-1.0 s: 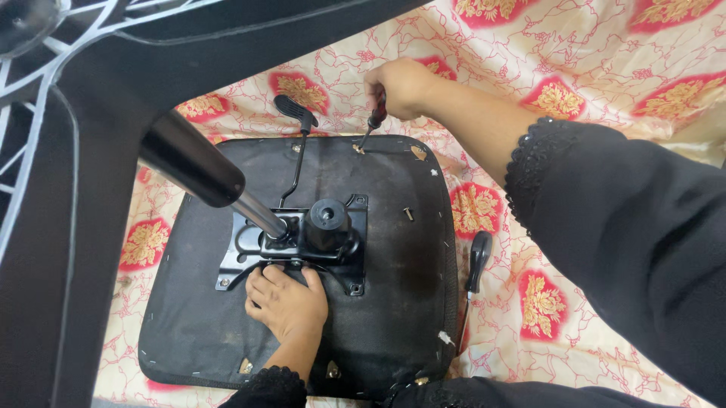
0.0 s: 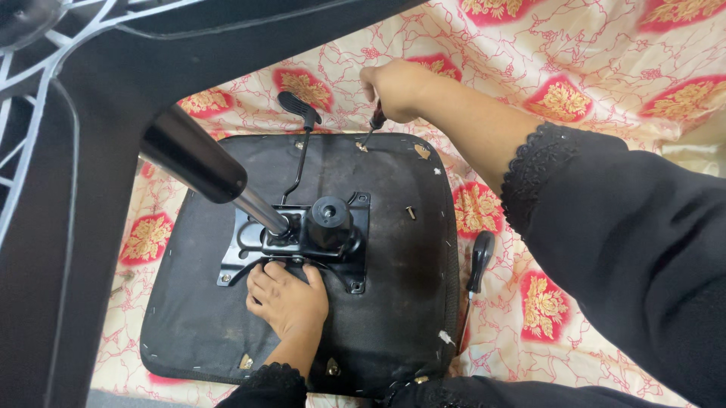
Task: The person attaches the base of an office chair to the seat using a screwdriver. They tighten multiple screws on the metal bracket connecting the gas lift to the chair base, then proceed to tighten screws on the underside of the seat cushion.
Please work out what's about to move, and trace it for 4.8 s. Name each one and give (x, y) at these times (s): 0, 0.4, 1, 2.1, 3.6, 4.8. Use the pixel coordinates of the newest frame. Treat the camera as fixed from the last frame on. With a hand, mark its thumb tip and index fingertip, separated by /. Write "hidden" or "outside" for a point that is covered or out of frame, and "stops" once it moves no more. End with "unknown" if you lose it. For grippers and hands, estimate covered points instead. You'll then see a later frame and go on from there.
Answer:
right hand: (393, 108)/(377, 96) (370, 103)/(372, 84) (362, 93)/(362, 87) (375, 96)/(373, 85) (370, 100)/(380, 90) (375, 111)/(360, 102)

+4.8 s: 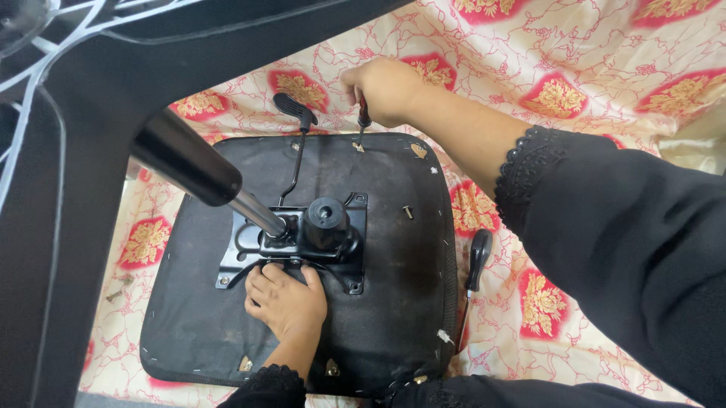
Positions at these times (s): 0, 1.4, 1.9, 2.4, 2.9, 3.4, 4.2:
right hand: (372, 110)/(357, 101) (358, 93)/(358, 77) (350, 91)/(360, 71) (368, 104)/(357, 100) (365, 98)/(373, 74) (372, 105)/(371, 88) (369, 91)/(387, 77)

